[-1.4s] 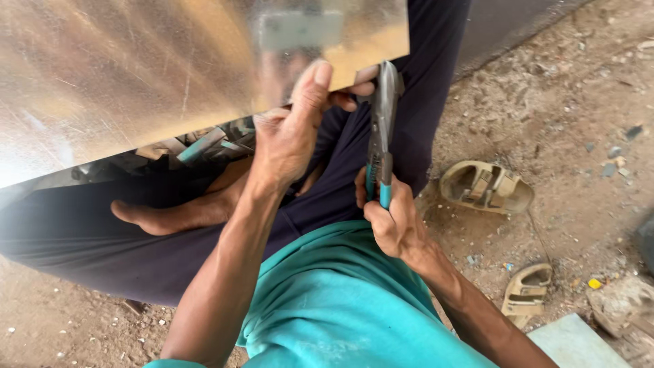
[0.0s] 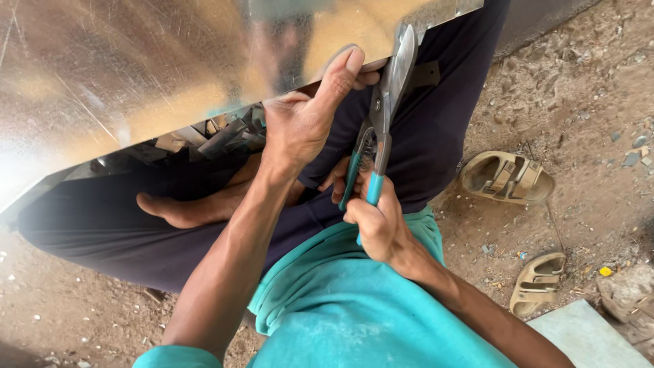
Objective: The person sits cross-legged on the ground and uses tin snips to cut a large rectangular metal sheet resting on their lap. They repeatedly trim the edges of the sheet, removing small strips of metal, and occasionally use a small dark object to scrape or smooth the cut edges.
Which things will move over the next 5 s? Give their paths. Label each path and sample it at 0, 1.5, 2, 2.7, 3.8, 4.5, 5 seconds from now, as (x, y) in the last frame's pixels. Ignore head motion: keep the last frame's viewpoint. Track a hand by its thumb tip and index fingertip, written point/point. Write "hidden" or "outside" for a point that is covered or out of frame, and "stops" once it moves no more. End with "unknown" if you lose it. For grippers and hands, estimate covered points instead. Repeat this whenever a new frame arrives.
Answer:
shiny metal sheet: (174, 61) (159, 61) (160, 70) (175, 68) (191, 81) (208, 95) (165, 102)
tin snips with teal handles: (378, 138) (363, 130) (399, 176) (395, 183) (395, 168) (379, 109) (360, 138)
left hand: (350, 74)/(351, 51) (348, 67)/(344, 47) (366, 66)/(364, 49) (370, 95)/(360, 74) (257, 115)/(263, 98) (267, 98)/(277, 86) (325, 68)/(323, 52)
right hand: (353, 211)/(333, 189) (338, 199)/(327, 182) (402, 236)/(397, 230) (411, 235)/(400, 230) (423, 217)/(402, 197) (420, 156)/(409, 151) (350, 211)/(333, 188)

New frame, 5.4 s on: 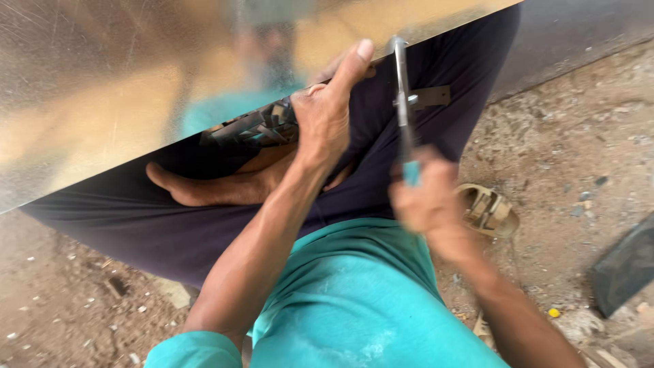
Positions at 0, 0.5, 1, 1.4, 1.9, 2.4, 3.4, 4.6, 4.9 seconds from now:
shiny metal sheet: (174, 66) (249, 50) (190, 67) (104, 125) (141, 66) (116, 101) (136, 114) outside (131, 41)
tin snips with teal handles: (406, 123) (415, 188) (435, 160) (463, 105) (315, 114) (259, 106) (306, 112) (335, 197) (342, 219)
left hand: (367, 55)/(364, 43) (352, 46)/(400, 63) (62, 167)/(66, 152) (117, 205)/(150, 195) (167, 125)/(181, 104) (145, 124)/(171, 106) (249, 89)/(254, 79) (181, 305)/(174, 292) (190, 242)/(193, 235)
right hand: (412, 158)/(409, 167) (404, 239)/(395, 227) (440, 206)/(423, 186) (512, 106)/(498, 91) (381, 157)/(363, 147) (331, 124)/(323, 120) (348, 165)/(349, 157) (341, 143)/(348, 144) (347, 78)/(370, 86)

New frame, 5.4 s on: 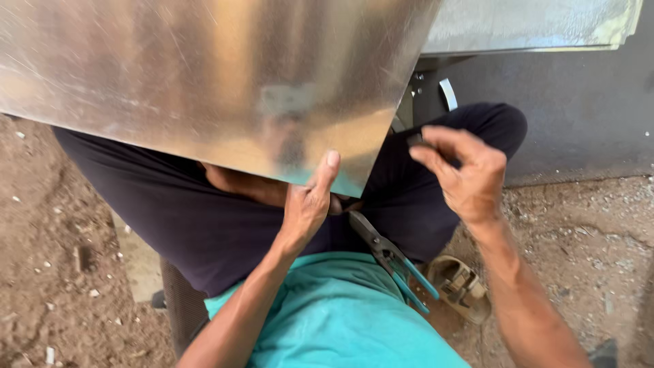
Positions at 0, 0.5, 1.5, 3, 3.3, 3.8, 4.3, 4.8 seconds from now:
shiny metal sheet: (225, 77) (227, 81) (243, 87) (241, 92) (318, 86) (359, 82) (354, 88) (318, 105)
tin snips with teal handles: (388, 256) (388, 256) (388, 256) (388, 256) (403, 249) (443, 215) (434, 196) (408, 234)
small dark flat scraper: (419, 141) (420, 129) (422, 95) (438, 183) hidden hidden hidden hidden
left hand: (331, 158)/(335, 155) (337, 148)/(339, 139) (348, 153)/(349, 147) (328, 156)/(335, 161) (347, 145)/(344, 138) (441, 134)/(433, 131) (437, 136)/(433, 134) (273, 150)/(261, 166)
right hand: (417, 152)/(426, 139) (384, 145)/(378, 150) (421, 101)/(411, 83) (432, 212)/(422, 199) (425, 292)/(436, 276) (444, 269)/(418, 240) (426, 244)/(413, 240) (436, 269)/(434, 264)

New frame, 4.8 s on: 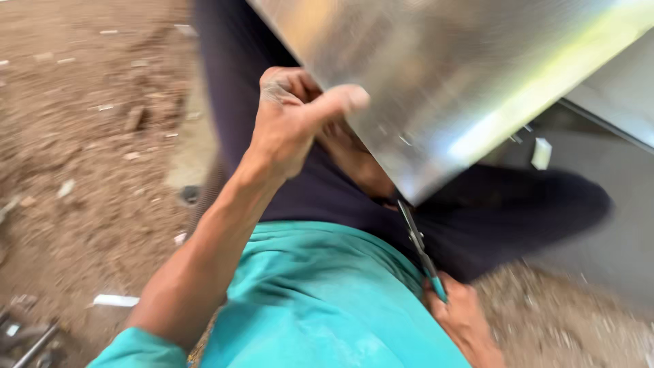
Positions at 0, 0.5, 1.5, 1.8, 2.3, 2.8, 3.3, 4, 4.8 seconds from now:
shiny metal sheet: (445, 66) (387, 43) (379, 44) (401, 33) (392, 26) (386, 29) (376, 22) (393, 8) outside
tin snips with teal handles: (420, 248) (398, 228) (427, 242) (469, 219) (389, 164) (385, 155) (389, 156) (441, 199) (490, 92)
small rectangular metal offcut: hidden hidden hidden hidden hidden hidden (339, 113) (315, 92) hidden
left hand: (369, 91)/(343, 102) (328, 118)/(344, 120) (324, 102)/(327, 120) (326, 108)/(334, 111) (328, 110)/(333, 116) (331, 115)/(333, 126) (344, 132)/(344, 140) (301, 112)/(296, 96) (371, 64)/(383, 46)
right hand: (431, 293)/(430, 288) (409, 275)/(421, 224) (446, 290)/(456, 275) (446, 241)/(437, 234) (405, 229)/(382, 194) (405, 212)/(392, 199) (406, 204)/(405, 202) (455, 247)/(436, 221) (528, 143)/(491, 124)

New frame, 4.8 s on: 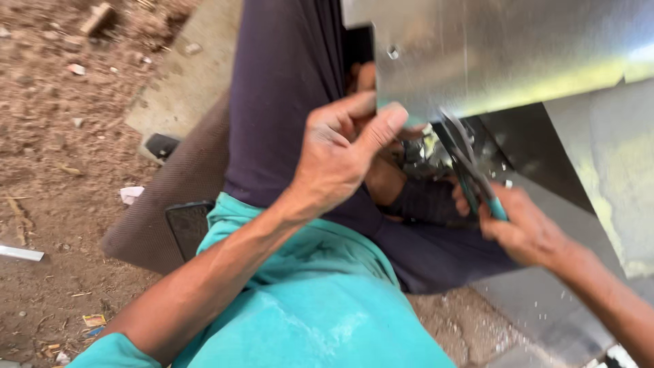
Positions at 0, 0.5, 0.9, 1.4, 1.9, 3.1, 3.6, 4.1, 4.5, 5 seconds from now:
shiny metal sheet: (490, 49) (491, 76) (482, 78) (530, 151) (511, 139) (493, 111) (493, 120) (467, 54) outside (635, 53)
tin snips with teal handles: (470, 169) (465, 164) (442, 234) (478, 261) (479, 246) (419, 197) (419, 195) (408, 250) (395, 271) (381, 294)
thin metal strip offcut: hidden hidden hidden hidden hidden hidden hidden (420, 154) (380, 208) (380, 208)
left hand: (399, 121)/(413, 104) (394, 103)/(397, 108) (479, 173)/(473, 153) (534, 234)/(531, 213) (521, 226)/(517, 205) (413, 138)/(414, 107) (420, 144)/(422, 113) (420, 157)/(412, 128) (403, 82)/(404, 72) (430, 154)/(431, 142)
right hand: (485, 226)/(459, 195) (490, 206)/(476, 196) (408, 284)/(393, 248) (431, 288)/(431, 256) (426, 264)/(425, 248) (418, 253)/(402, 228) (414, 248)/(401, 228) (413, 296)/(411, 289) unknown

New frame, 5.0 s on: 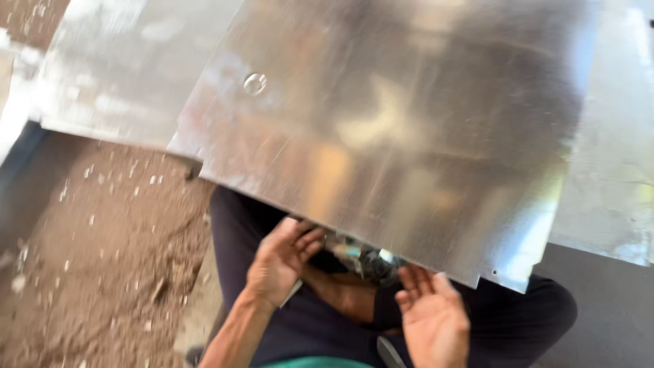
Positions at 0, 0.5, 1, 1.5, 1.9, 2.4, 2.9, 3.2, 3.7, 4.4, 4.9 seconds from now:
shiny metal sheet: (393, 118) outside hidden hidden hidden hidden hidden hidden hidden hidden hidden
small dark flat scraper: (450, 306) (450, 306) (450, 306) (450, 306) (450, 306) outside outside (592, 363) outside (515, 317) (519, 328)
dull grey metal sheet: (133, 72) (133, 72) (133, 72) (453, 132) (434, 186) (457, 214) (456, 226) stops
left hand: (299, 234)/(310, 227) (413, 33)/(413, 53) (414, 113)/(421, 94) (411, 209)/(419, 201) (480, 309)/(514, 271) (493, 283)/(561, 305) (494, 287)/(559, 301) (498, 289)/(564, 306) (503, 291)/(565, 305) (505, 298)/(567, 308) (542, 351)/(524, 332)
right hand: (444, 286)/(427, 270) (558, 205)/(538, 192) (583, 318)/(592, 308) outside (507, 361)/(504, 341) outside (553, 343)/(559, 343) (590, 363)/(597, 362) outside (533, 347)/(541, 346) outside

